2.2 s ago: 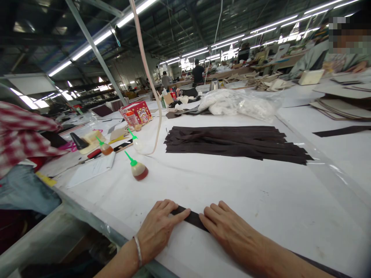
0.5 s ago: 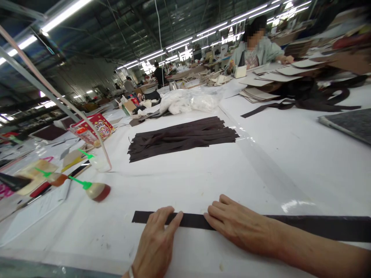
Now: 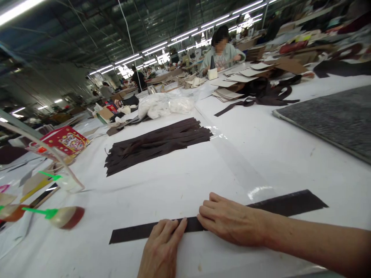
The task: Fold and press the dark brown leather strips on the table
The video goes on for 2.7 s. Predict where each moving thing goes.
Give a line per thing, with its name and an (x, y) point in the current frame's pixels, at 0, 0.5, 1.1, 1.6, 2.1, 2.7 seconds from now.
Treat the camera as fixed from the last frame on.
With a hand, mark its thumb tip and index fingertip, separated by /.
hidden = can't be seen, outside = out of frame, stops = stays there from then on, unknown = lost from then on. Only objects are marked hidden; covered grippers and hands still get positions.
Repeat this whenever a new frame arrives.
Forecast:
dark brown leather strip: (196, 224) (213, 222) (223, 222) (237, 221) (203, 225) (209, 225)
left hand: (171, 239)/(186, 218) (173, 235)/(190, 219) (205, 234)/(220, 216) (204, 229)/(229, 213) (232, 229)/(249, 213) (232, 225)/(261, 213)
right hand: (206, 221)/(210, 226) (231, 221)/(232, 225) (243, 220)/(242, 222) (267, 218)/(260, 220) (273, 218)/(274, 222) (305, 222)/(297, 223)

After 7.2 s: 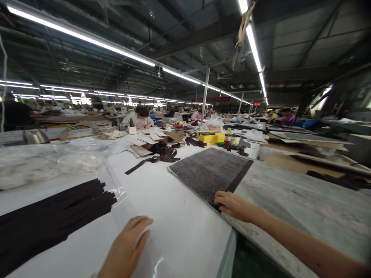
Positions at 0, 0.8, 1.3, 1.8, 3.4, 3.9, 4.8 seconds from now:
dark brown leather strip: (239, 178) (244, 176) (301, 148) (263, 150) outside outside hidden
left hand: (145, 231)/(150, 224) (208, 209)/(216, 206) (211, 212)/(216, 204) (200, 202)/(200, 196) unknown
right hand: (222, 207)/(217, 208) (229, 198)/(225, 200) (352, 134)/(328, 136) (267, 146)/(264, 145) (180, 270)/(175, 267) outside unknown

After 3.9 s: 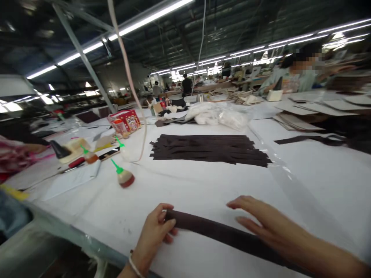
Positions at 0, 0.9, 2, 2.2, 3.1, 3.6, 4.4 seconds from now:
dark brown leather strip: (232, 237) (218, 230) (218, 229) (217, 229) (216, 227) (228, 232) (252, 236)
left hand: (179, 218)/(174, 209) (162, 235)/(170, 222) (160, 232)/(167, 222) (159, 233)/(167, 222) (158, 233)/(167, 221) (165, 220)/(173, 217) (167, 226)/(181, 218)
right hand: (241, 216)/(232, 207) (181, 219)/(171, 217) (181, 225)/(170, 219) (181, 225)/(168, 216) (183, 224)/(165, 216) (187, 221)/(177, 220) (195, 229)/(192, 231)

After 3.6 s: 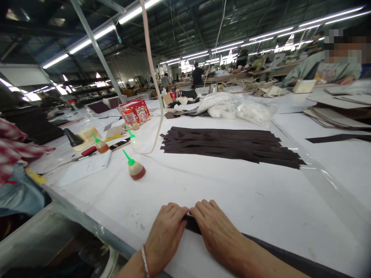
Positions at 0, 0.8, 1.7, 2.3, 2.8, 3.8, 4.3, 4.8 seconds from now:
dark brown leather strip: (258, 243) (291, 253) outside outside outside outside outside outside
left hand: (181, 219)/(190, 217) (184, 226)/(199, 220) (226, 246)/(241, 237) (222, 247)/(250, 240) (237, 246)/(258, 243) outside outside outside
right hand: (204, 223)/(193, 220) (215, 233)/(212, 235) (258, 250)/(261, 258) (320, 277)/outside outside outside outside unknown

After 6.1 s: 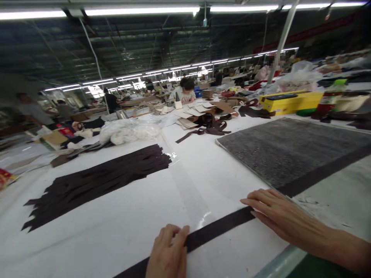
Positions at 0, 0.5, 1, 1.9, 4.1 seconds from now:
dark brown leather strip: (194, 240) (147, 200) (118, 176) hidden hidden
left hand: (178, 244)/(187, 228) outside (64, 189)/(67, 190) (183, 201)/(191, 200) (280, 204)/(291, 195)

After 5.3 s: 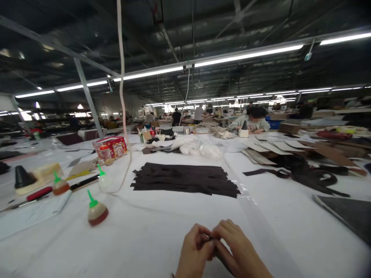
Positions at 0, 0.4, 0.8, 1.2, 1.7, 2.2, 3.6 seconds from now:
dark brown leather strip: (211, 239) outside outside outside outside (193, 277) (194, 277)
left hand: (221, 243)/(214, 240) (177, 258)/(176, 256) (154, 251)/(149, 249) (149, 255)/(143, 251) (141, 256)/(140, 252) (129, 276)/(142, 262) (124, 277)/(136, 259)
right hand: (220, 242)/(216, 246) (186, 268)/(179, 258) outside outside (154, 261)/(149, 253) (150, 257)/(142, 257) (148, 266)/(137, 256)

